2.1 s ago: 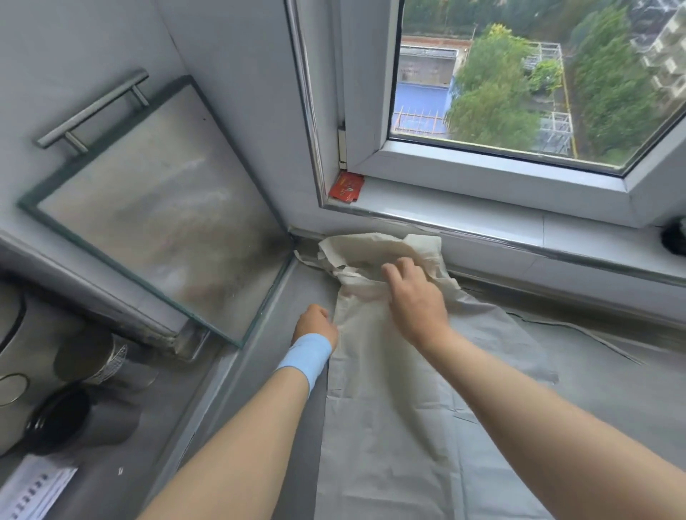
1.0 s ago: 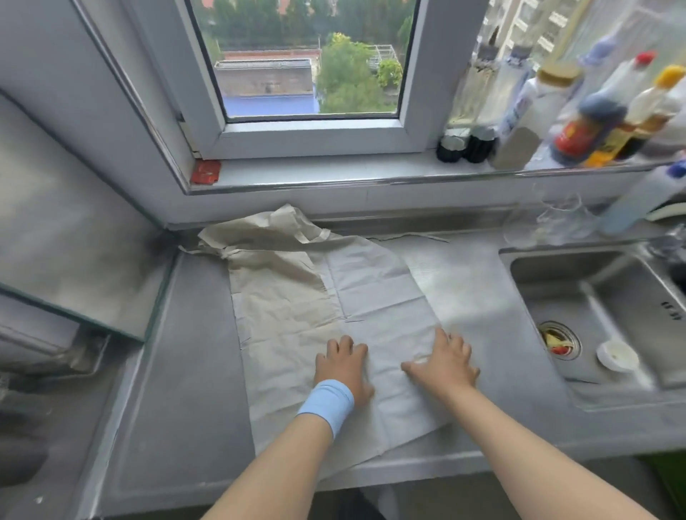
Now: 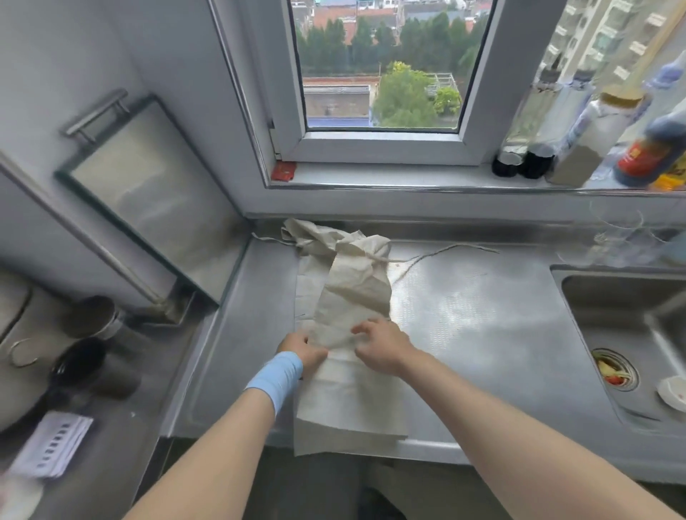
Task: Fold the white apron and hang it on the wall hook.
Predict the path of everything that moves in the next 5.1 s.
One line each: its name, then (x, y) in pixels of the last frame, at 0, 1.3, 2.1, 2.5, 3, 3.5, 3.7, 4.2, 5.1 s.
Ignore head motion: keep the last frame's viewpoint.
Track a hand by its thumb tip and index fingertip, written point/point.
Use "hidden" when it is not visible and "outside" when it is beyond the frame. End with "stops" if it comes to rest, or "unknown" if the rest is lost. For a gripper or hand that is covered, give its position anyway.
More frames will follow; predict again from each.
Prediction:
white apron: (343, 338) (338, 338) (337, 339) (330, 327) (322, 325) (327, 323) (328, 324) (327, 313) (319, 299)
left hand: (327, 354)/(323, 357) (348, 330)/(342, 306) (346, 304)/(354, 307) (331, 283)/(327, 288) (268, 242)/(277, 244) (295, 281)/(306, 279) (290, 267)/(298, 264) (299, 244)/(311, 244) (301, 201)/(312, 194)
right hand: (362, 347)/(352, 330) (368, 301)/(364, 275) (369, 291)/(365, 293) (332, 259)/(324, 256) (330, 275)/(327, 278) (341, 261)/(337, 265) (324, 287)/(297, 270) (329, 254)/(328, 252) (340, 201)/(338, 185)

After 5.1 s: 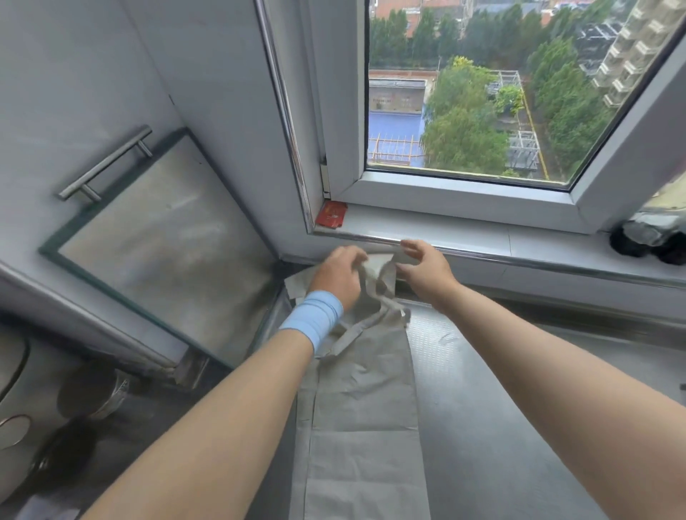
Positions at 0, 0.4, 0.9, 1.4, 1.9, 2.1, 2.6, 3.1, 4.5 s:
white apron: (359, 402) (364, 395) (362, 398) (359, 397) (359, 428) (356, 440) (354, 455) outside (359, 408)
left hand: (350, 270)/(365, 260) (377, 315)/(374, 306) (368, 293)/(378, 290) (333, 234)/(331, 204) (333, 429)/(345, 429) (344, 514)/(342, 510) outside outside (322, 345)/(324, 322)
right hand: (398, 269)/(398, 245) (392, 328)/(398, 331) (386, 292)/(401, 305) (380, 213)/(381, 196) (379, 429)/(366, 425) outside/(345, 497) outside outside (385, 309)/(375, 284)

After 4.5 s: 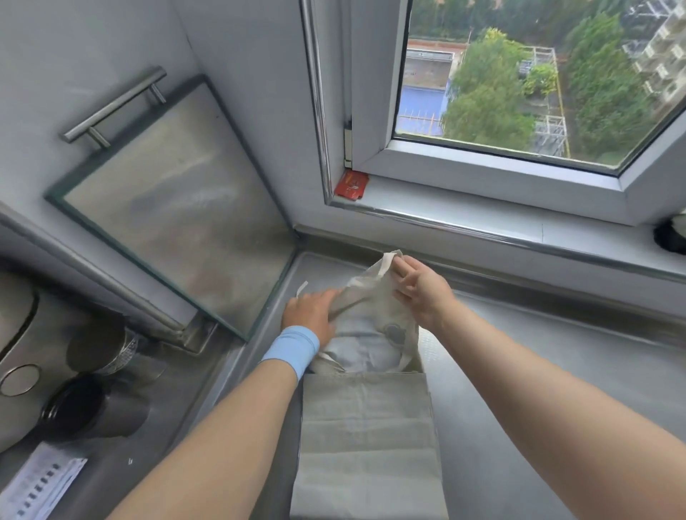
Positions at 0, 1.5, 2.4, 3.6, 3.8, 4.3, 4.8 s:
white apron: (367, 386) (351, 378) (368, 371) (371, 369) (372, 376) (375, 410) (372, 395)
left hand: (333, 320)/(336, 297) (303, 379)/(293, 369) (384, 287)/(384, 291) (368, 343)/(366, 319) (363, 380)/(362, 344) (336, 336)/(340, 324) (310, 288)/(314, 294)
right hand: (403, 289)/(393, 262) (346, 297)/(334, 288) (407, 324)/(391, 309) (403, 343)/(383, 314) (399, 365)/(389, 355) (398, 336)/(386, 327) (371, 292)/(357, 286)

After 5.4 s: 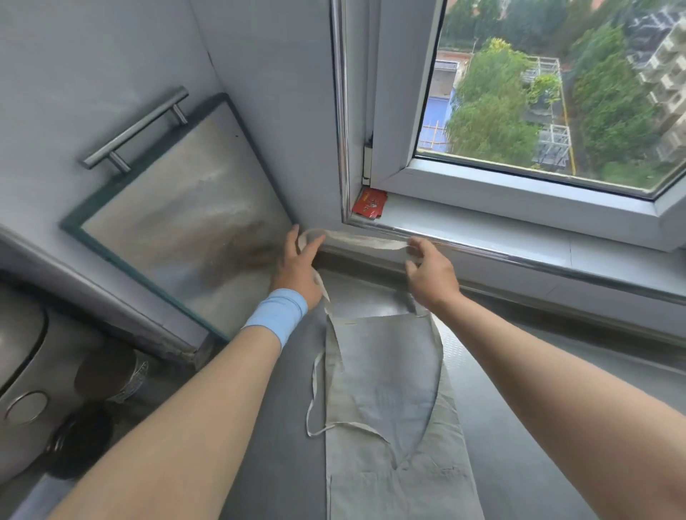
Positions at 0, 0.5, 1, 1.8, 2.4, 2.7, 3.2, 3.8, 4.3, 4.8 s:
white apron: (393, 423) (396, 452) (394, 467) (401, 505) (394, 498) outside outside (399, 432) (406, 427) (398, 435)
left hand: (307, 280)/(322, 239) (328, 407)/(342, 388) (335, 425)/(335, 426) (376, 496)/(386, 501) outside outside (349, 498)/(332, 509) (349, 365)/(345, 369) (396, 404)/(394, 365) (359, 429)/(376, 407)
right hand: (412, 261)/(409, 239) (416, 403)/(412, 373) (366, 408)/(365, 405) (442, 513)/(422, 507) outside outside (441, 480)/(431, 473) (412, 351)/(419, 350) (429, 360)/(420, 341) (433, 437)/(422, 402)

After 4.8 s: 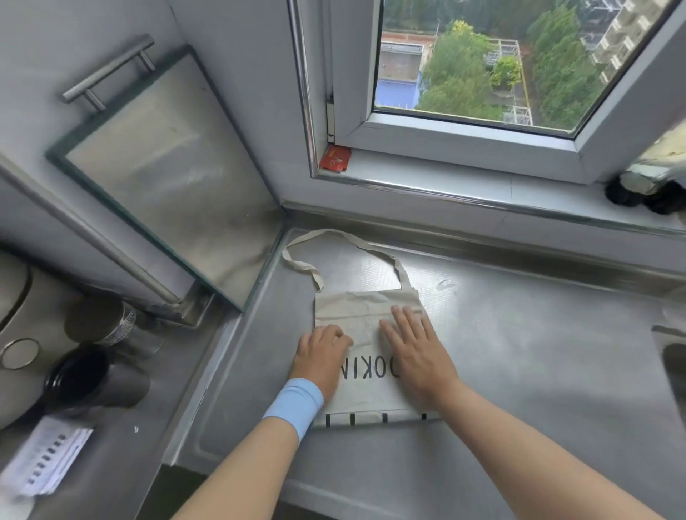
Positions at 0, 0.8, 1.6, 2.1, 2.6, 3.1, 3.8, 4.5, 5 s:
white apron: (372, 357) (370, 394) (367, 366) (362, 368) (362, 367) (361, 358) (361, 356) (358, 341) (366, 339)
left hand: (337, 354)/(351, 336) (339, 428)/(330, 415) (360, 361)/(366, 328) (329, 371)/(326, 340) (342, 389)/(340, 378) (332, 360)/(320, 364) (342, 386)/(340, 373) (327, 331)/(324, 332) (342, 356)/(357, 332)
right hand: (402, 355)/(392, 330) (412, 435)/(415, 417) (395, 334)/(391, 323) (381, 361)/(377, 328) (378, 405)/(388, 388) (384, 358)/(395, 357) (386, 381)/(384, 368) (390, 328)/(393, 327) (389, 330)/(376, 299)

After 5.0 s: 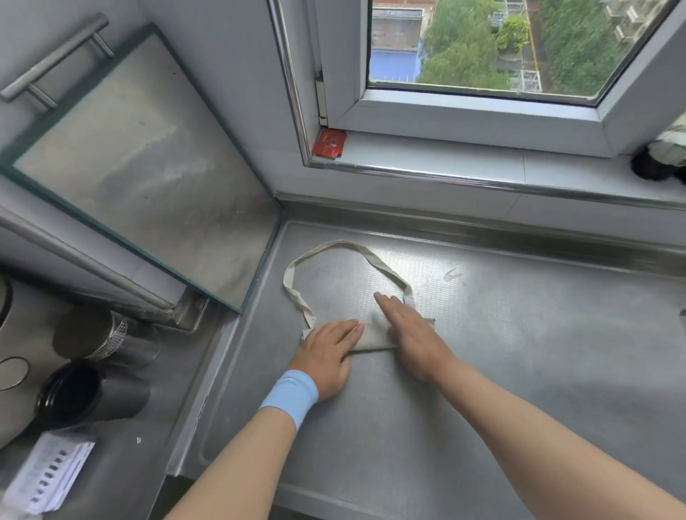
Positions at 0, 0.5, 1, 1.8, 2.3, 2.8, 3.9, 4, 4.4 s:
white apron: (370, 337) (366, 337) (370, 335) (324, 312) (304, 289) (309, 197) (322, 352) (311, 338) (267, 265)
left hand: (345, 356)/(360, 329) (347, 348)/(353, 330) (353, 368)/(365, 359) (354, 340)/(322, 265) (345, 334)/(343, 305) (355, 242)/(346, 229) (328, 372)/(329, 345) (322, 349)/(315, 320) (286, 298)/(279, 283)
right hand: (394, 327)/(380, 294) (382, 326)/(384, 325) (411, 327)/(401, 314) (347, 258)/(334, 257) (335, 279)/(295, 274) (293, 194)/(306, 182) (344, 166)/(379, 178) (325, 165)/(357, 188) (355, 304)/(365, 308)

